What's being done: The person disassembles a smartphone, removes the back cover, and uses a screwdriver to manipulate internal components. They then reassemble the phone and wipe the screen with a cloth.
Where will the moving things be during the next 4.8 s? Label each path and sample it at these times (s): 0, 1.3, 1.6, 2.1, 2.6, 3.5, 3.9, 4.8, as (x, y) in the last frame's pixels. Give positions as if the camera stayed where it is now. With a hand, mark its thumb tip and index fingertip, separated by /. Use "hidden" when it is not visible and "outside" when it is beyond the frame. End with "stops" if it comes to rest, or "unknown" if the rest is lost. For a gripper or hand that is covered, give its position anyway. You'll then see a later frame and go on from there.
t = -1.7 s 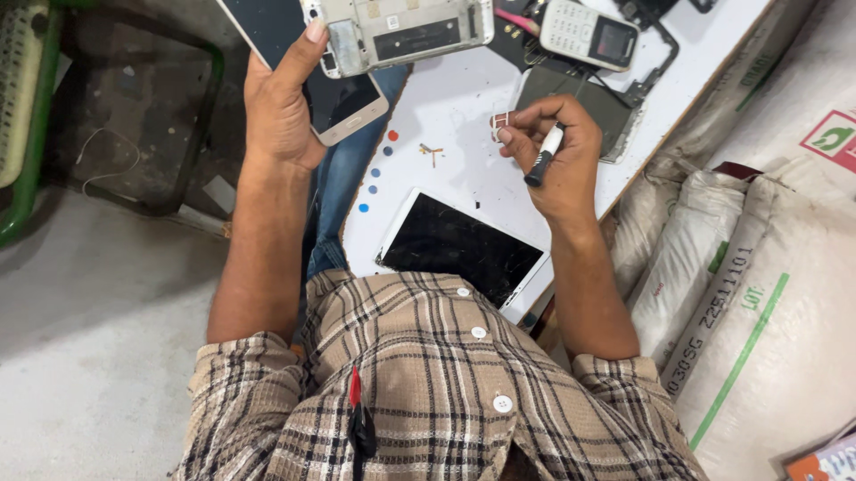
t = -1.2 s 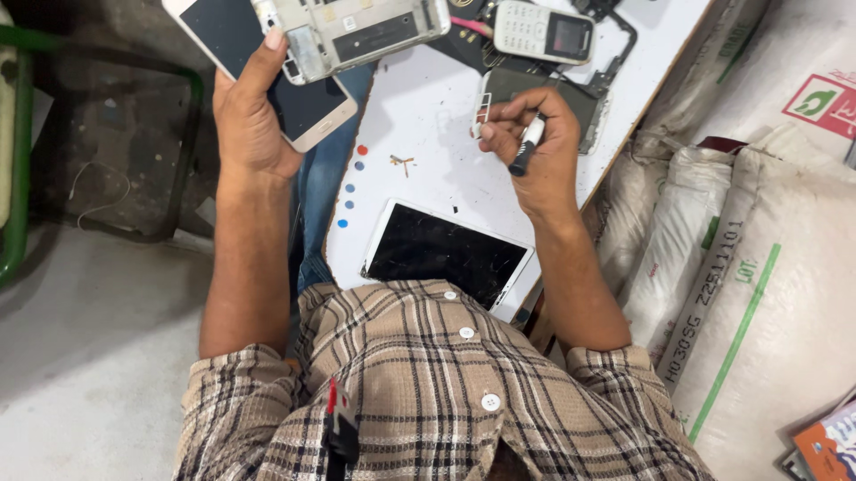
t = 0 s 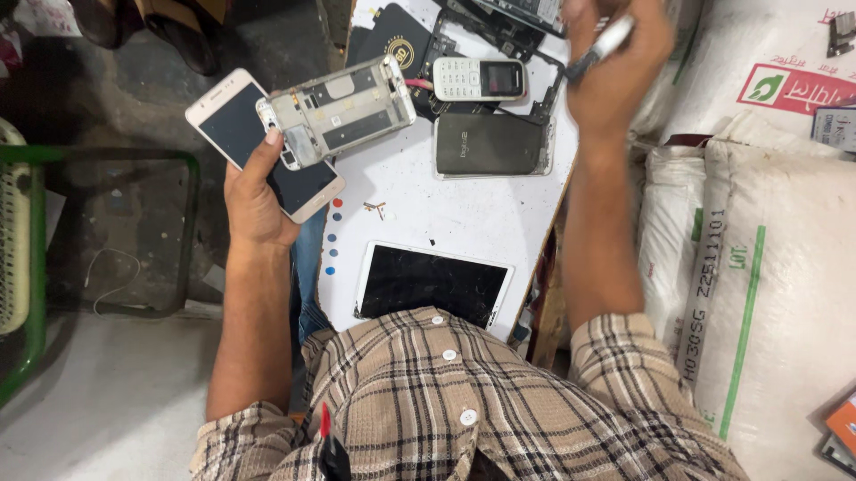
gold smartphone: (263, 147) (248, 149) (221, 156) (258, 161) (271, 163) (266, 153) (273, 150) (389, 186)
black and white screwdriver: (602, 47) hidden (414, 200) (406, 206) (434, 191) (381, 203) (415, 192) (562, 84)
left hand: (276, 132)/(278, 105) (248, 138)/(265, 105) (185, 130)/(211, 112) (233, 135)/(252, 122) (247, 139)/(270, 130) (258, 127)/(275, 112) (288, 142)/(294, 109) (408, 193)/(390, 156)

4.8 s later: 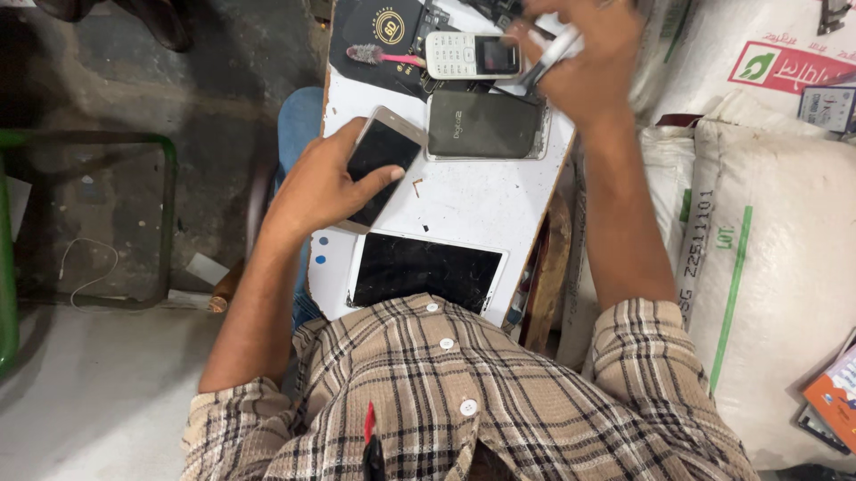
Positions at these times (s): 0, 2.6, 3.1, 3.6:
gold smartphone: (377, 167) (377, 191) stops
black and white screwdriver: (551, 56) (532, 46) (532, 40) (572, 89)
stack of phone bodies and covers: (502, 11) (470, 3) outside outside
right hand: (503, 48)/(530, 10) (477, 42)/outside (487, 37)/outside (504, 98)/(559, 20)

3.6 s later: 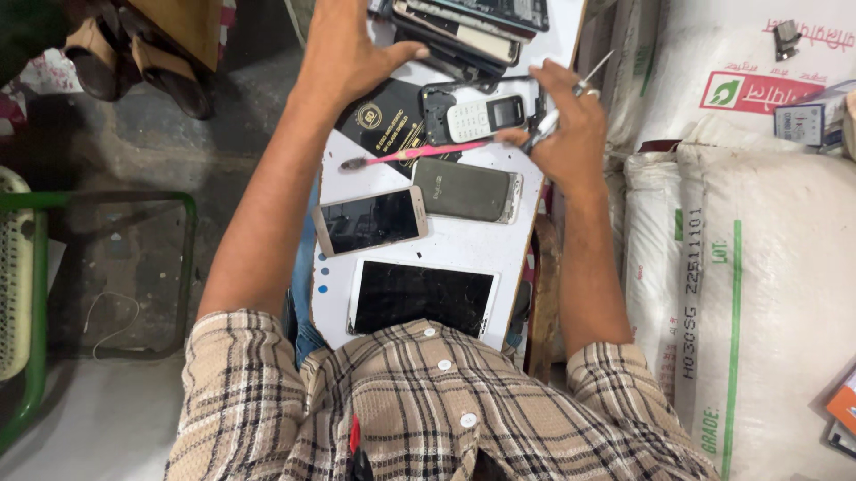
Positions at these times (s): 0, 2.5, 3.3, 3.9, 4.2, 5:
black and white screwdriver: (550, 122) (526, 140) (526, 141) (537, 135) (581, 95) (531, 59)
white keypad phone: (486, 116) (486, 116) (469, 111) (479, 111) (509, 58) (496, 23)
black phone mid-frame: (468, 112) (463, 113) (453, 104) (463, 103) (490, 47) outside
stack of phone bodies and covers: (457, 32) (505, 10) stops
right hand: (490, 132)/(533, 65) (482, 155)/(508, 100) (478, 153)/(510, 112) (485, 141)/(512, 104) (513, 96)/(554, 55) (493, 69)/(517, 13)

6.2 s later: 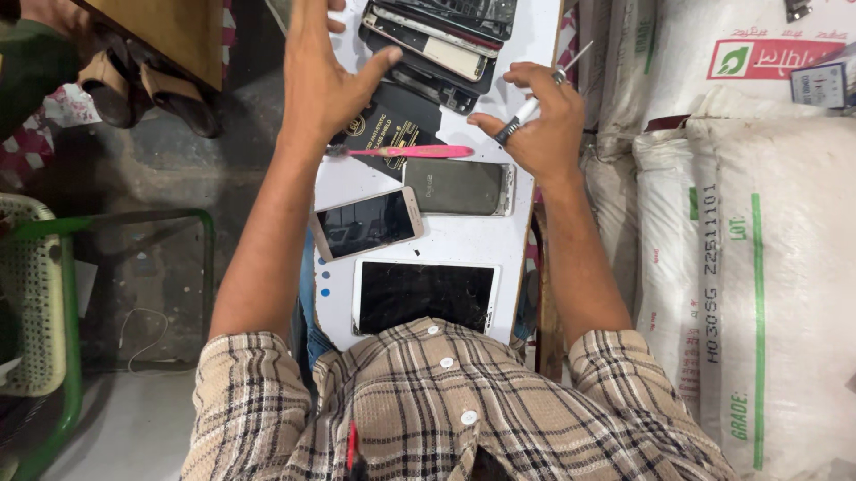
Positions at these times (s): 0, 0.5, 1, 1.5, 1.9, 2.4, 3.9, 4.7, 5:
black and white screwdriver: (527, 111) (509, 92) (526, 111) (523, 63) (522, 76) (521, 79) (511, 86) (511, 171) (515, 200)
pink toothbrush: (401, 151) (401, 151) (401, 151) (401, 151) (401, 151) (401, 151) (401, 151) (384, 149) (410, 147)
stack of phone bodies and covers: (431, 53) (426, 47) (428, 46) (434, 37) (430, 33) (430, 34) (426, 36) (418, 62) (418, 62)
left hand: (394, 55)/outside (403, 95)/outside (389, 85)/(353, 25) (406, 76)/(368, 6) (398, 80)/outside (392, 84)/outside (395, 63)/(360, 14) (351, 223)/(315, 148) (357, 225)/(335, 167)
right hand: (472, 115)/(512, 78) (467, 90)/(503, 80) (474, 110)/(513, 85) (496, 56)/(507, 46) (475, 81)/(508, 55) (478, 83)/(500, 56) (470, 93)/(502, 71) (468, 200)/(494, 154) (478, 238)/(496, 195)

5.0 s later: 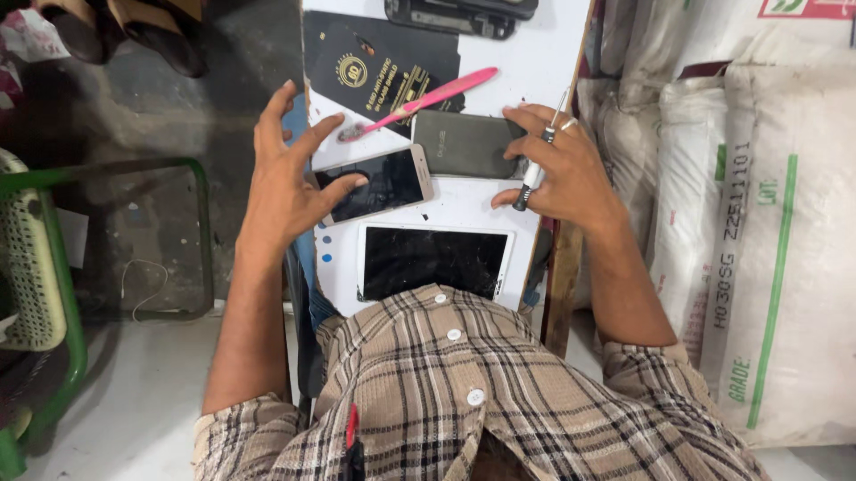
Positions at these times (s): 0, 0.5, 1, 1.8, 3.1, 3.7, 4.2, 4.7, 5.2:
gold smartphone: (373, 186) (379, 181) (377, 174) (370, 166) (428, 174) (434, 173) (425, 184) stops
black and white screwdriver: (536, 167) (558, 171) (591, 8) (538, 12) (501, 137) (501, 132) (501, 132) (505, 133) (534, 135)
pink toothbrush: (421, 103) (421, 103) (421, 103) (421, 103) (447, 84) (441, 80) (445, 81) (448, 82) (478, 83)
grey-backed phone: (471, 146) (492, 155) outside outside stops
left hand: (363, 191)/(339, 125) (387, 221)/(368, 145) (404, 209)/(382, 131) (400, 198)/(381, 129) (443, 205)/(454, 135) (453, 212)/(450, 135) (391, 149)/(366, 87) (377, 141)/(321, 46) (343, 116)/(308, 85)
right hand: (493, 208)/(516, 161) (515, 197)/(544, 167) (526, 45)/outside outside (478, 117)/(474, 96) (470, 116)/(473, 95) (472, 115)/(475, 97) (477, 117)/(478, 99) (510, 114)/(512, 104)

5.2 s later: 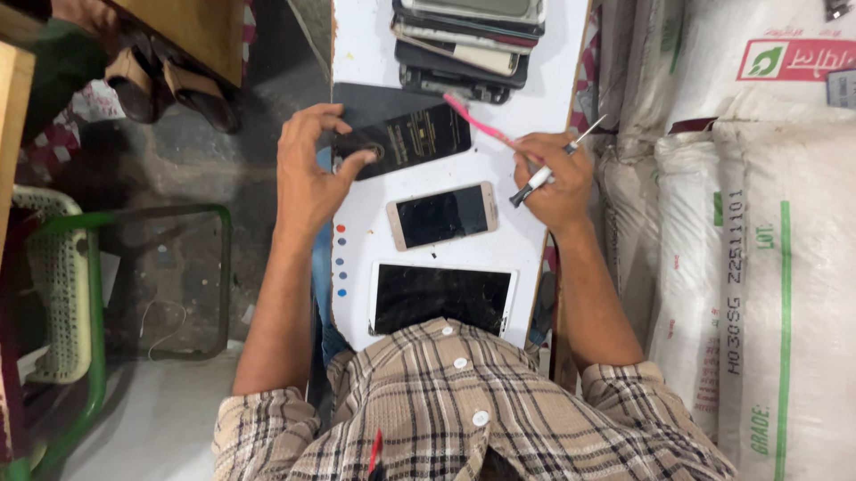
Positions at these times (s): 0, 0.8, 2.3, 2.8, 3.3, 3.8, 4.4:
gold smartphone: (443, 216) (443, 216) (270, 193) (268, 190) (292, 194) (305, 192) (408, 199)
black and white screwdriver: (542, 176) (503, 194) (546, 205) (502, 177) (431, 195) (423, 212) (427, 259)
pink toothbrush: (491, 131) (459, 149) stops
black screen protector with gold print: (404, 140) (425, 172) (415, 159) stops
left hand: (369, 159)/(341, 133) (401, 216)/(397, 188) (218, 215)/(286, 171) (206, 213)/(284, 180) (253, 211)/(312, 186) (282, 213)/(324, 174) (412, 232)/(401, 168)
right hand: (519, 158)/(521, 149) (474, 179)/(482, 164) (533, 188)/(545, 160) (491, 207)/(509, 194) (435, 227)/(440, 217) (423, 240)/(423, 228) (497, 195)/(502, 194)

